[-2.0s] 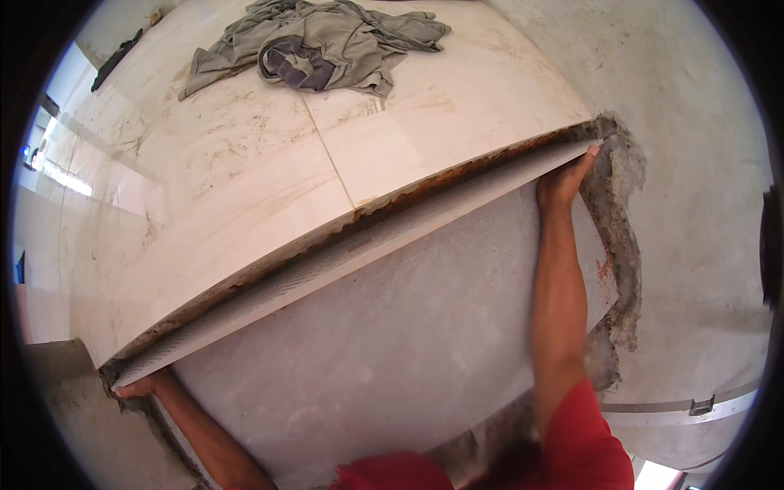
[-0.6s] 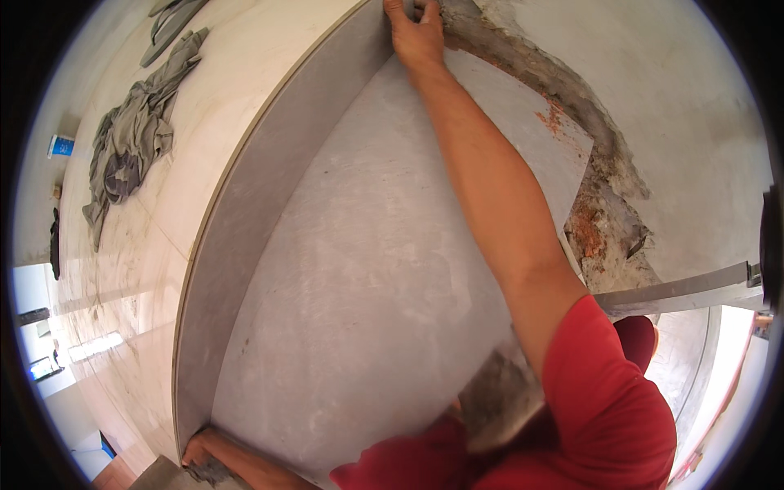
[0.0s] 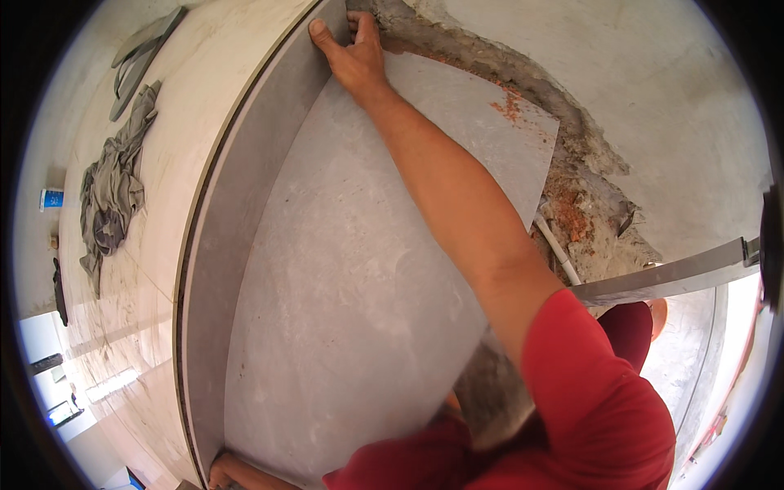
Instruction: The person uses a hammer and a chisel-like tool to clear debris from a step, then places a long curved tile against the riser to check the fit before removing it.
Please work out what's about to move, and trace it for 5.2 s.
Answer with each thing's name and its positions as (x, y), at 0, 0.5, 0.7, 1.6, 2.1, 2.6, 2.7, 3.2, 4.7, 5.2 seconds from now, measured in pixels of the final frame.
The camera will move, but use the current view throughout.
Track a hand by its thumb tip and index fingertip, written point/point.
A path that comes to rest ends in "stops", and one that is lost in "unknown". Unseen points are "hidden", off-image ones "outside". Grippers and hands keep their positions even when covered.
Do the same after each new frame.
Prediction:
long narrow grey tile: (229, 227) (247, 218) (244, 213) (231, 207) (239, 212) (269, 239) (270, 249) (299, 287) (275, 384) (187, 356)
left hand: (195, 458)/(193, 446) (195, 451)/(193, 439) (194, 450)/(193, 439) (192, 450)/(191, 440) (197, 460)/(199, 450) (222, 451)/(224, 442) (225, 449)/(227, 439) (236, 448)/(234, 439) outside/(224, 481) (134, 447)/(131, 434)
right hand: (316, 25)/(350, 15) (359, 14)/(362, 15) (347, 15)/(360, 15) (304, 40)/(350, 14) (335, 19)/(360, 15) (389, 21)/(371, 26) (390, 22)/(369, 28) (442, 45)/(430, 37) (513, 63)/(491, 58) (497, 95)/(484, 75)

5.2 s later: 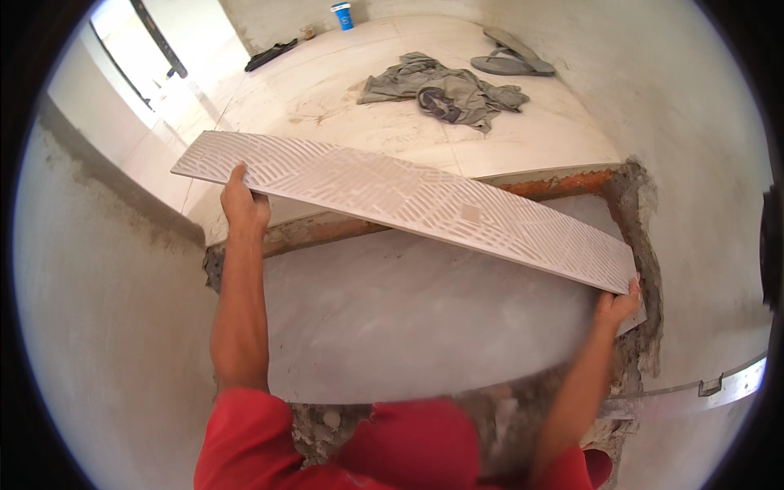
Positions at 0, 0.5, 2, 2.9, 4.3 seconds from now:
long narrow grey tile: (414, 200) (461, 171) (429, 177) (450, 109) (455, 100)
thin metal chisel: hidden hidden hidden (590, 419) (575, 442)
left hand: (241, 163)/(244, 159) (307, 97)/(312, 96) (410, 75)/(408, 83) (475, 236)/(426, 247) (556, 438)/(532, 450)
right hand: (633, 278)/(635, 267) (625, 297)/(630, 285) (513, 264)/(495, 242) (441, 176)/(423, 201) (557, 462)/(546, 466)

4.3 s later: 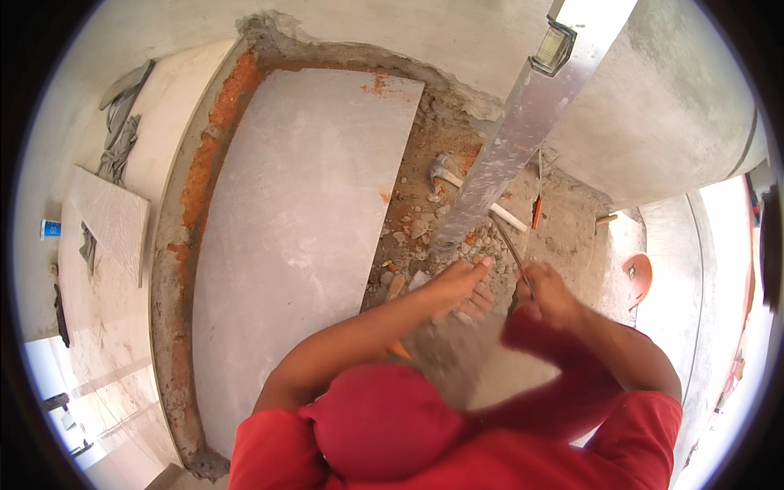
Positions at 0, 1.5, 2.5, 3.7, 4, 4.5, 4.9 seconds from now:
hammer with pale handle: (458, 183) (504, 296) hidden (301, 29) (338, 23) (331, 41) (308, 45)
thin metal chisel: (510, 245) (245, 23) (254, 33) (256, 34) (256, 34) (241, 37) (242, 42)
left hand: (491, 259)/(490, 285) (247, 23)/(249, 22) (254, 28)/(253, 30) (272, 39)/(269, 35) (267, 30)/(266, 29) (247, 30)/(250, 23) (248, 41)/(253, 30)
right hand: (525, 268)/(520, 280) (526, 336)/(528, 337) outside/(288, 1) (294, 51)/(307, 50) (292, 32)/(307, 25) (320, 57)/(331, 52) (290, 57)/(305, 56)

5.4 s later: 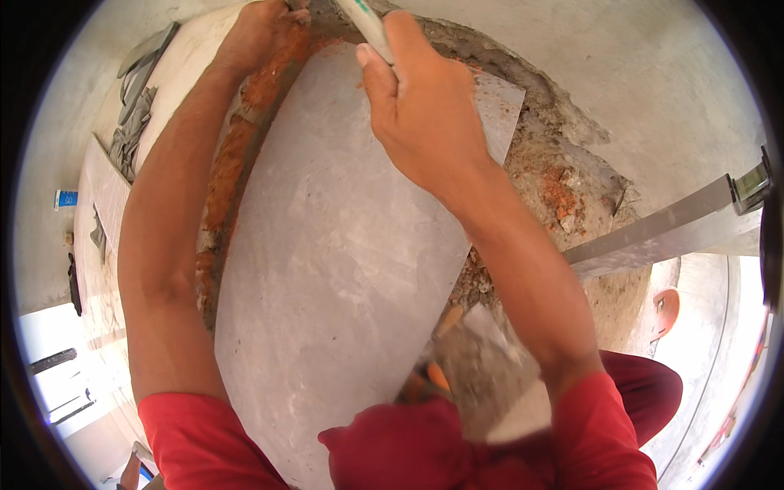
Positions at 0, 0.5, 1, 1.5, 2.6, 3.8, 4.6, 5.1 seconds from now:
hammer with pale handle: (368, 22) (381, 25) (404, 32) (391, 27) (389, 21) (434, 25) (367, 37) (358, 38)
left hand: (296, 11)/(299, 2) (297, 8)/outside (291, 9)/outside (287, 15)/outside (305, 13)/(298, 12) outside (291, 26)/(303, 7) (297, 17)/outside
right hand: (368, 61)/(393, 68) (377, 61)/(401, 68) (382, 52)/(409, 64) (369, 52)/(399, 63) (389, 42)/(404, 35) (409, 20)/(430, 24) (378, 76)/(399, 81) (372, 77)/(392, 81)

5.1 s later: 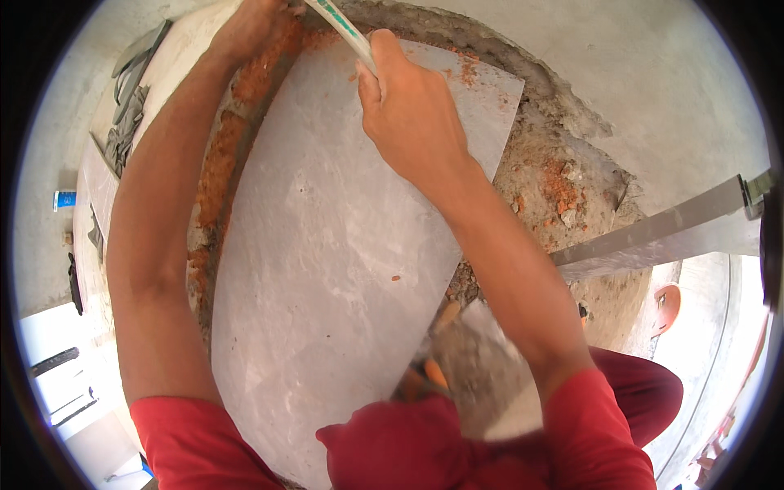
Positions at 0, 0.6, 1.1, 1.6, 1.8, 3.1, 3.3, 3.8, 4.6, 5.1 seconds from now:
hammer with pale handle: (345, 29) (440, 15) (369, 18) outside (411, 3) outside outside (416, 9) outside (331, 3)
thin metal chisel: hidden hidden hidden outside outside outside outside outside outside (262, 1)
left hand: (288, 11)/outside outside outside outside outside outside outside outside outside (269, 6)/outside
right hand: (362, 69)/(382, 73) (411, 46)/(420, 57) (368, 66)/(392, 70) (375, 52)/(400, 60) (380, 50)/(406, 58) (343, 24)/(376, 34) (345, 27)/(378, 34) (387, 49)/(419, 60) (370, 41)/(397, 52) (356, 72)/(383, 75)

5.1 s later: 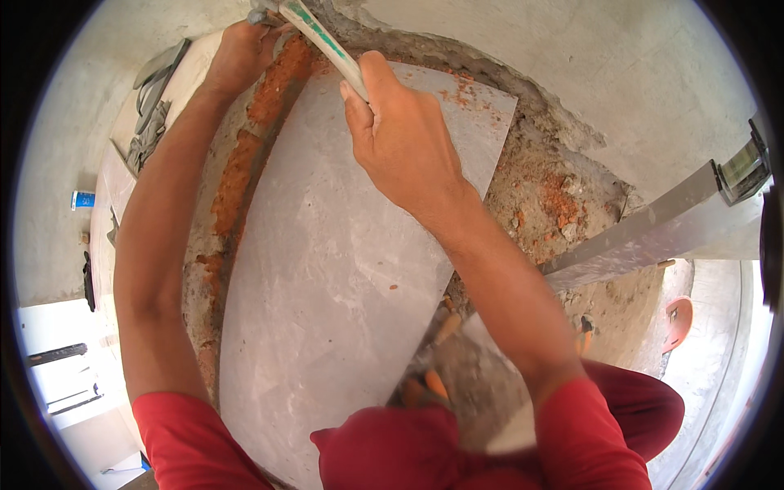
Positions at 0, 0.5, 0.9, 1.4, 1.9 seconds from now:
hammer with pale handle: (321, 39) (333, 42) (373, 44) (375, 42) (380, 38)
thin metal chisel: (268, 29) (281, 21) (275, 12) (309, 6) (301, 4)
left hand: (274, 34)/(282, 15) (283, 26)/(290, 8) (274, 21)/(286, 10) (304, 17)/(305, 9) (292, 15)/(297, 4)
right hand: (347, 99)/(370, 102) (352, 86)/(375, 92) (361, 79)/(385, 89) (362, 85)/(379, 98) (366, 79)/(385, 90)

